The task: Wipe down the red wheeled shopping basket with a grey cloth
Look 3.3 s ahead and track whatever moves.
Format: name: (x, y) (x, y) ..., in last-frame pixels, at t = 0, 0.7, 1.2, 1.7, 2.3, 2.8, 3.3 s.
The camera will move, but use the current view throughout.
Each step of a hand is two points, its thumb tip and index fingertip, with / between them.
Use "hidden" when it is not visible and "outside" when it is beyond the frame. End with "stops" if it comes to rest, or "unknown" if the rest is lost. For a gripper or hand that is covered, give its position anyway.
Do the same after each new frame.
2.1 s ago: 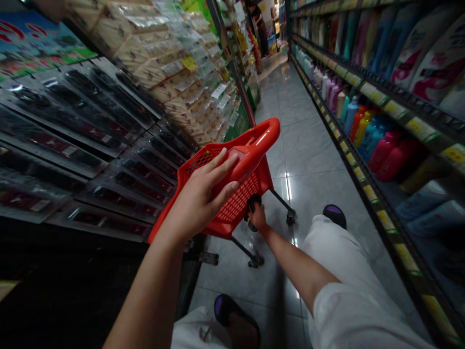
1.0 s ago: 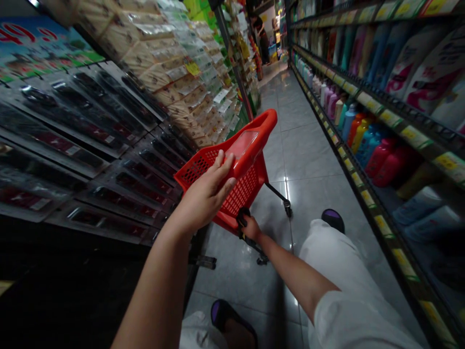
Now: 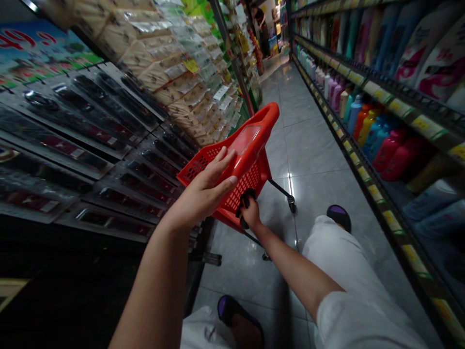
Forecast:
grey cloth with yellow patch: (246, 203) (228, 208) (237, 212) (253, 204) (250, 207) (237, 215) (237, 217)
right hand: (242, 205)/(242, 192) (224, 217)/(220, 203) (237, 226)/(232, 212) (251, 210)/(250, 200) (249, 217)/(247, 205) (237, 225)/(235, 211) (234, 228)/(234, 213)

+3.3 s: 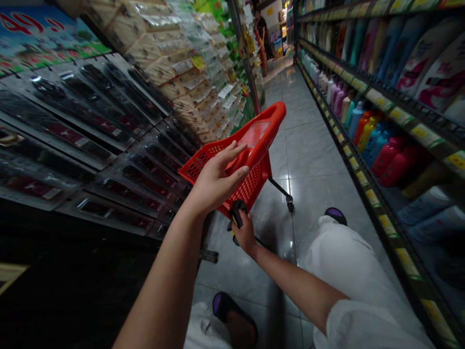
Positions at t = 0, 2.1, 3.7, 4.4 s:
red wheeled shopping basket: (235, 170) (234, 166) (227, 169) (211, 176)
grey cloth with yellow patch: (238, 213) (245, 223) hidden (258, 160)
left hand: (255, 167)/(251, 145) (233, 172)/(234, 176) (208, 177)/(233, 179) (216, 179)/(231, 184)
right hand: (234, 224)/(235, 209) (242, 220)/(245, 211) unknown

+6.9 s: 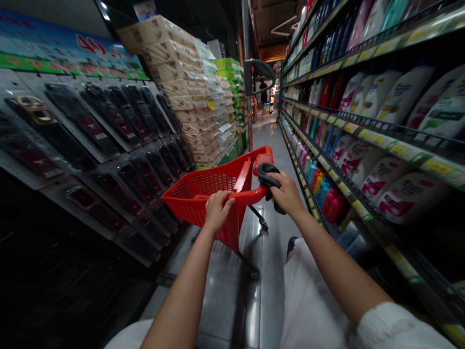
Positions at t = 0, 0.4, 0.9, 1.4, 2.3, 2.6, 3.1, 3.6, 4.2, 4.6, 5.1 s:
red wheeled shopping basket: (214, 200) (216, 200) (211, 204) (203, 209) (203, 211) (202, 211) (204, 215) (209, 216) (222, 236) (233, 248) (232, 252)
grey cloth with yellow patch: (268, 178) (272, 182) (273, 176) (261, 183) (270, 172) (249, 194) (232, 196) (232, 202) (250, 184) (254, 188) (239, 173)
left hand: (233, 199)/(233, 195) (245, 198)/(243, 194) (242, 199)/(241, 199) (238, 196)/(232, 203) (234, 188)/(238, 198) (230, 187)/(240, 196) (200, 214)/(201, 218) (221, 220)/(225, 215) (217, 220)/(214, 209) (189, 223)/(190, 206) (185, 239)/(192, 213)
right hand: (270, 189)/(257, 179) (277, 196)/(263, 185) (280, 186)/(267, 176) (267, 194)/(256, 184) (265, 176)/(264, 169) (254, 203)/(242, 200) (241, 201)/(231, 197) (244, 206)/(230, 202) (253, 193)/(244, 186) (261, 194)/(250, 191) (241, 178)/(237, 177)

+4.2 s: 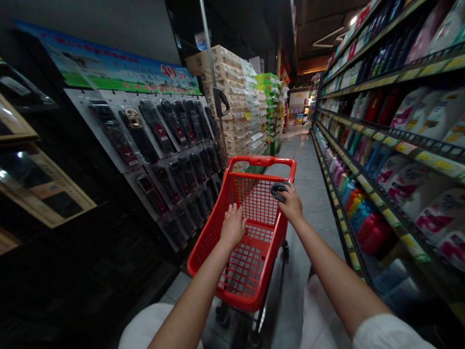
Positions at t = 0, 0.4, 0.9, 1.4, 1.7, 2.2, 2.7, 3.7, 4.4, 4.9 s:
red wheeled shopping basket: (247, 236) (256, 249) (255, 253) (246, 253) (244, 265) (244, 268) (247, 269) (246, 267) (245, 254) (248, 255)
grey cloth with yellow patch: (279, 191) (283, 196) (269, 180) (221, 185) (242, 188) (216, 191) (264, 186) (263, 186) (272, 172) (280, 200)
left hand: (245, 219)/(242, 209) (220, 217)/(222, 202) (216, 230)/(223, 209) (208, 234)/(215, 210) (201, 241)/(209, 215) (200, 250)/(206, 221) (201, 247)/(207, 221) (203, 237)/(207, 220) (219, 208)/(211, 197) (223, 210)/(219, 207)
right hand: (281, 201)/(273, 192) (289, 203)/(278, 198) (271, 184)/(267, 183) (225, 191)/(223, 188) (247, 194)/(241, 190) (221, 194)/(221, 195) (268, 191)/(264, 190) (264, 193)/(260, 192) (278, 174)/(270, 168) (281, 207)/(275, 204)

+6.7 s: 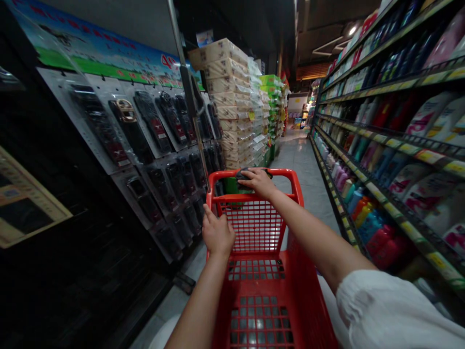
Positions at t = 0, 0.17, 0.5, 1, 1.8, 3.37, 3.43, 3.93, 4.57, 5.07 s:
grey cloth with yellow patch: (246, 177) (257, 177) (279, 179) (266, 185) (245, 197) (234, 172) (229, 172) (217, 180) (221, 195) (249, 185)
left hand: (227, 223)/(225, 221) (228, 223)/(225, 221) (229, 222)/(225, 221) (229, 222)/(225, 220) (223, 221)/(215, 206) (221, 222)/(210, 209) stops
right hand: (248, 184)/(239, 183) (260, 186)/(253, 183) (277, 182)/(273, 183) unknown

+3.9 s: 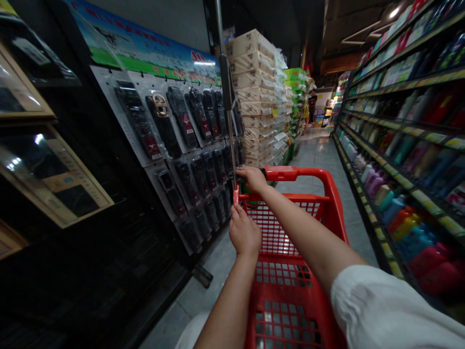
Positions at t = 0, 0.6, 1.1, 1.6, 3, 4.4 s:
grey cloth with yellow patch: (243, 175) (247, 191) (278, 182) (264, 169) hidden (265, 176)
right hand: (243, 179)/(232, 173) (250, 196)/(244, 194) (288, 183)/(274, 177) (269, 169)/(266, 167) unknown

